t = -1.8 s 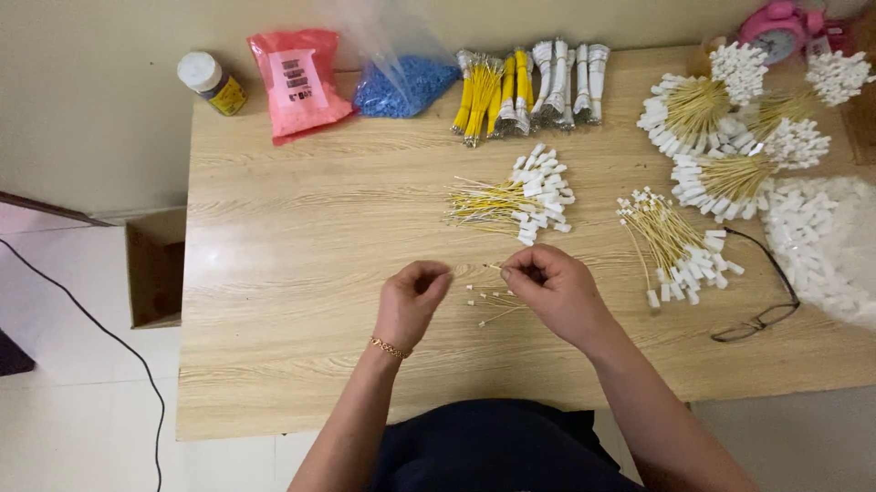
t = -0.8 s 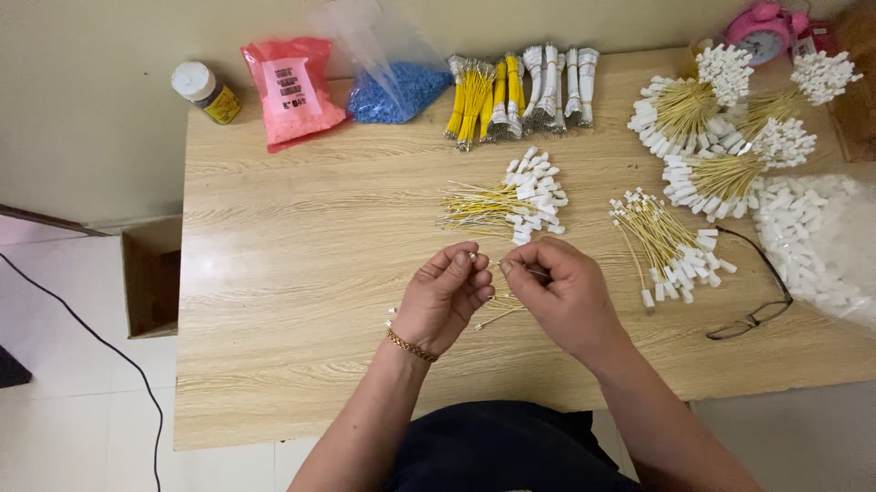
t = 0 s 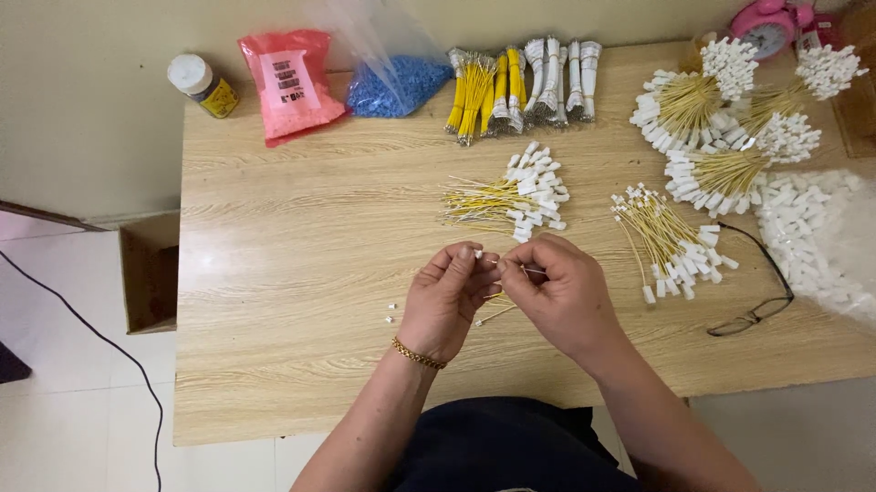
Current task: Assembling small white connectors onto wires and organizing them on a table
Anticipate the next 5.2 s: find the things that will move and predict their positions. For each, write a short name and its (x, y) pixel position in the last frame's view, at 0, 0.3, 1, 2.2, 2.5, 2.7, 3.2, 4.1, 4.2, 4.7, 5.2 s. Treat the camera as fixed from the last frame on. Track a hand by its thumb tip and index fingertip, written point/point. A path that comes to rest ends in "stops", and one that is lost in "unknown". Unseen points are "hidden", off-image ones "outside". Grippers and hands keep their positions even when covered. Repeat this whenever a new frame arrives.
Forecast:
yellow and white wire with plug: (527, 269) (528, 269) (527, 268) (517, 257) (521, 267) (524, 267) (525, 267) (511, 284) stops
left hand: (466, 252)/(479, 250) (471, 255)/(486, 256) (473, 257)/(489, 259) (470, 251)/(474, 245) (468, 252)/(473, 244) (474, 256)/(477, 247) (478, 256)/(477, 249) (467, 290)/(466, 287) (460, 291)/(459, 285) (465, 252)/(468, 235) (477, 264)/(475, 240)
right hand: (502, 263)/(506, 271) (502, 263)/(506, 274) (506, 257)/(509, 273) (528, 260)/(512, 265) (499, 266)/(499, 266) (502, 265)/(509, 270) (504, 260)/(512, 270) (524, 247)/(533, 237) (518, 240)/(528, 227) (524, 244)/(529, 233) (515, 252)/(519, 227)

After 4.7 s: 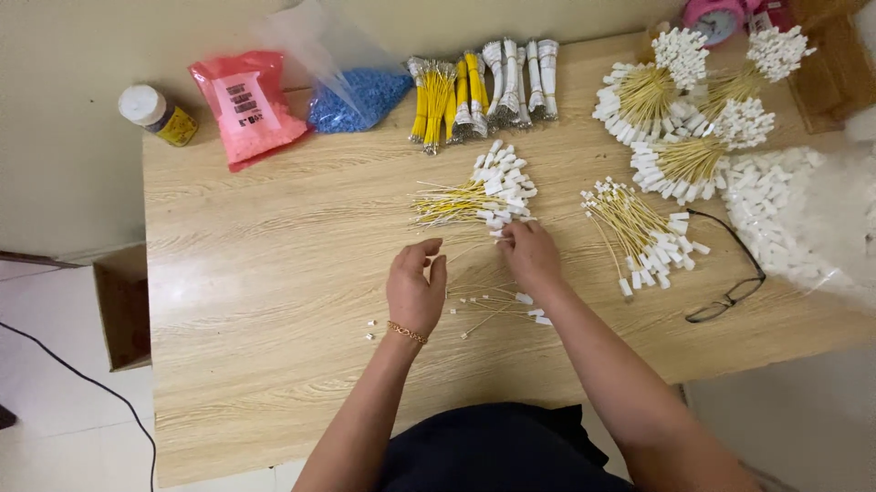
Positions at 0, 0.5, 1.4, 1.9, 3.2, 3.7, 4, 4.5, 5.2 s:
yellow and white wire with plug: (476, 236) (470, 247) (492, 242) (471, 273) (499, 274) (504, 264) (497, 271) stops
small white connector: (368, 336) (368, 336) hidden hidden hidden (453, 256) (453, 254) (453, 257) (466, 265)
left hand: (440, 261)/(441, 244) (452, 273)/(447, 250) (425, 264)/(431, 264) (444, 273)/(446, 271) (465, 269)/(467, 264) (449, 259)/(453, 242) (445, 257)/(457, 245) (445, 257)/(455, 251) (457, 265)/(464, 254)
right hand: (501, 246)/(505, 235) (491, 256)/(492, 231) (560, 234)/(567, 222) (457, 262)/(457, 266) (481, 273)/(482, 269) (486, 262)/(488, 269) (476, 272)/(480, 278) (475, 270)/(477, 282) (481, 271)/(486, 281)

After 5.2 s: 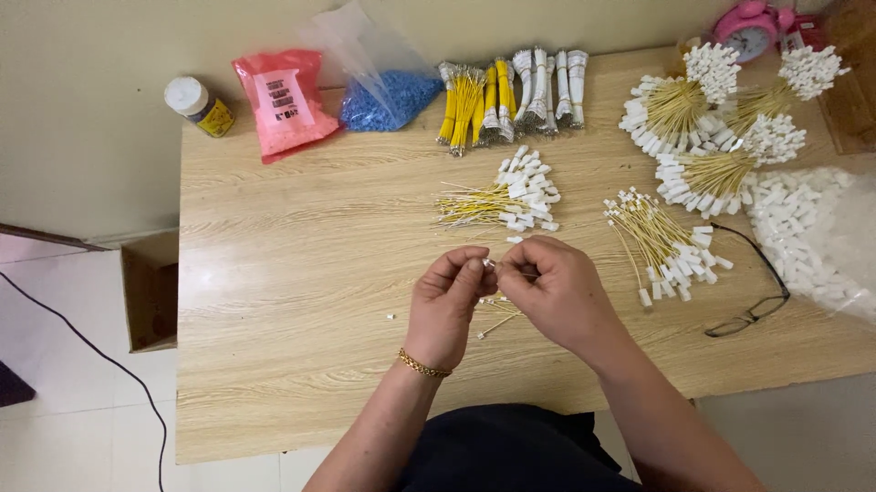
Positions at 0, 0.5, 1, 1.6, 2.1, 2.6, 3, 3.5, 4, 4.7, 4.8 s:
yellow and white wire with plug: (520, 272) (512, 257) (519, 271) (518, 270) (511, 276) (500, 286) (500, 286) (500, 286) hidden hidden hidden
yellow and white wire with plug: (487, 236) (487, 236) (487, 236) (487, 236) (487, 236) (487, 236) (497, 246) (522, 243) (496, 257) (505, 264) (503, 263)
small white connector: (486, 262) (478, 260) (475, 260) (484, 263) hidden hidden hidden (463, 286) hidden hidden hidden
left hand: (477, 262)/(485, 253) (469, 261)/(477, 253) (465, 259)/(472, 253) (473, 264)/(479, 258) (477, 271)/(482, 265) (451, 294)/(453, 290) (480, 256)/(474, 232) (467, 258)/(469, 256) (467, 266)/(464, 253) (410, 298)/(405, 296) (437, 281)/(434, 273)
right hand: (502, 267)/(507, 277) (502, 254)/(491, 250) (494, 268)/(497, 271) (500, 267)/(506, 276) (491, 273)/(497, 279) (515, 250)/(517, 236) (516, 257)/(514, 247) (573, 239)/(573, 224) (484, 257)/(484, 257) (490, 265)/(489, 264) (487, 270)/(488, 267)

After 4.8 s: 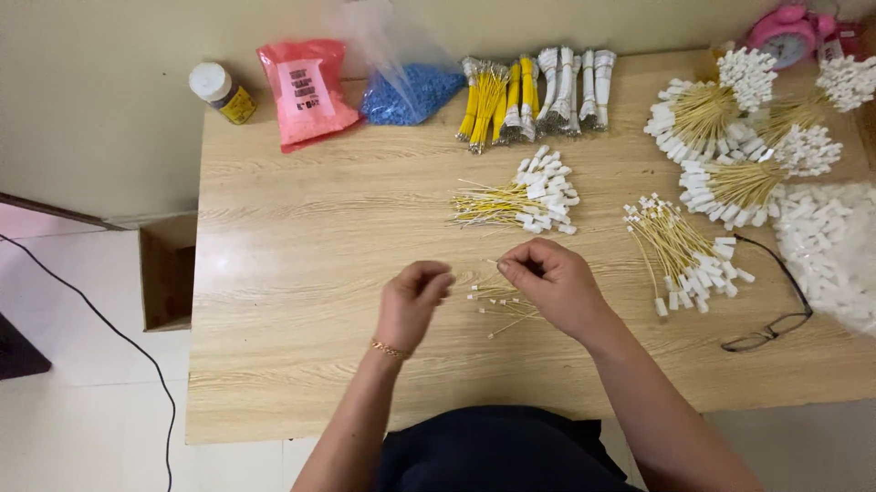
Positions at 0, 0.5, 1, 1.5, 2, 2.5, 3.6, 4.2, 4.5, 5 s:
yellow and white wire with plug: (520, 265) (536, 268) (546, 269) (543, 273) (543, 276) (537, 266) (543, 276) (531, 277) (512, 271) hidden
small white connector: hidden hidden (498, 252) (504, 261) (509, 267) (503, 256) (508, 268) hidden hidden hidden
small bunch of wires with connectors: (509, 307) (509, 307) (509, 307) (509, 307) (509, 307) (509, 307) (509, 307) (509, 307) (509, 307) (547, 296)
left hand: (450, 279)/(447, 271) (501, 267)/(501, 264) (493, 257)/(498, 241) (496, 262)/(503, 253) (499, 266)/(506, 257) (494, 255)/(501, 247) (499, 268)/(504, 260) (498, 269)/(502, 264) (487, 268)/(488, 263) (465, 304)/(466, 290)
right hand: (502, 270)/(503, 267) (514, 262)/(514, 257) (521, 265)/(523, 266) (522, 267)/(529, 271) (523, 267)/(523, 272) (521, 273)/(517, 270) (525, 266)/(532, 276) (516, 267)/(517, 271) (515, 282)/(515, 255) (546, 310)/(547, 300)

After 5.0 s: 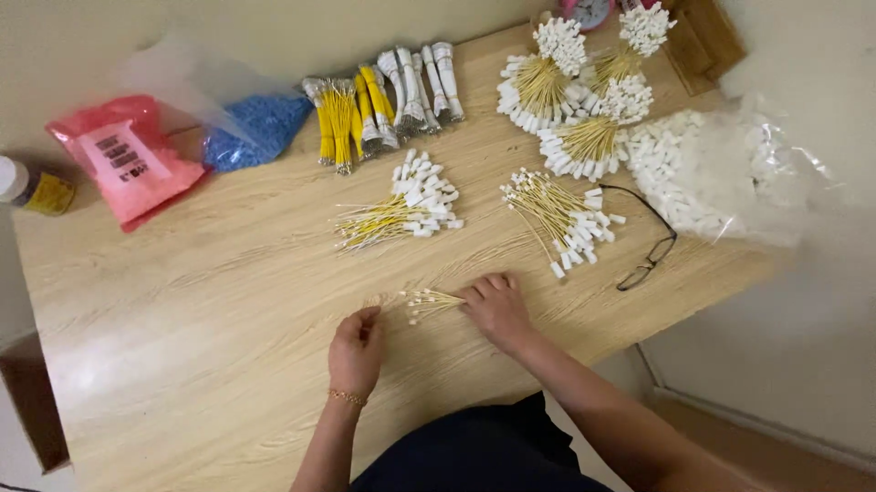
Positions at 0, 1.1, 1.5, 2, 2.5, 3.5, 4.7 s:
red plastic bag of connectors: (126, 159) (126, 159) (126, 159) (139, 156) (151, 162) (389, 308) (426, 299)
pile of yellow wires with white plugs: (404, 208) (412, 203) (388, 220) (381, 232) stops
left hand: (381, 328)/(378, 313) (389, 237)/(386, 214) (360, 254)/(325, 204) (118, 135)/(81, 104) (140, 165)/(132, 169) (358, 346)/(351, 335) (321, 325)/(346, 304)
right hand: (461, 306)/(460, 295) (435, 222)/(443, 185) (425, 243)/(432, 202) (429, 253)/(437, 218) (409, 214)/(405, 187) (375, 339)/(359, 328) (440, 315)/(442, 282)

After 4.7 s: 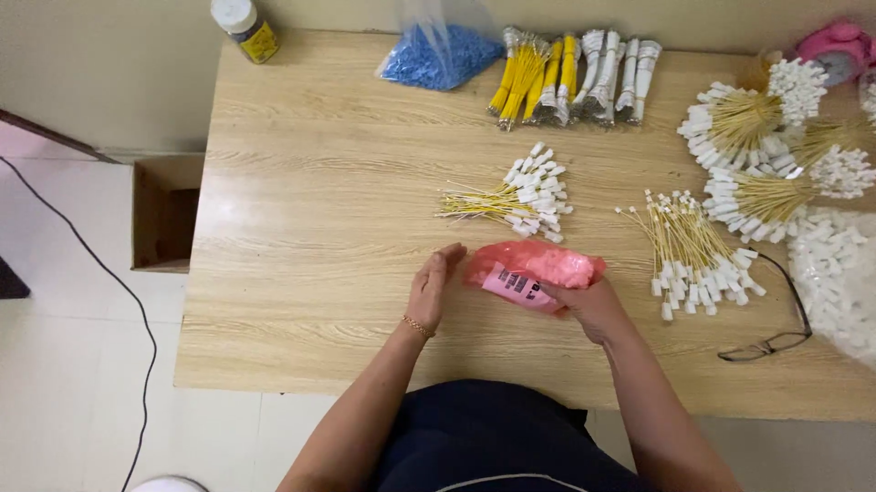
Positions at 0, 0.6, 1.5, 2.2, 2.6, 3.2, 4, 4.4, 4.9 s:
red plastic bag of connectors: (531, 275) (534, 277) (544, 277) (546, 276) (554, 274) (537, 234) (332, 41) (335, 33) (335, 33)
left hand: (437, 252)/(460, 245) (442, 255)/(463, 247) (437, 253)/(456, 243) (433, 253)/(452, 244) (435, 252)/(453, 243) (502, 231)/(505, 216) (307, 5)/outside (334, 44)/(303, 26) (507, 162)/(516, 126)
right hand: (540, 294)/(554, 267) (538, 291)/(553, 263) (555, 290)/(569, 270) (560, 290)/(574, 270) (564, 286)/(578, 265) (526, 243)/(511, 225) (558, 235)/(559, 226) (551, 219)/(560, 205) (555, 230)/(560, 217)

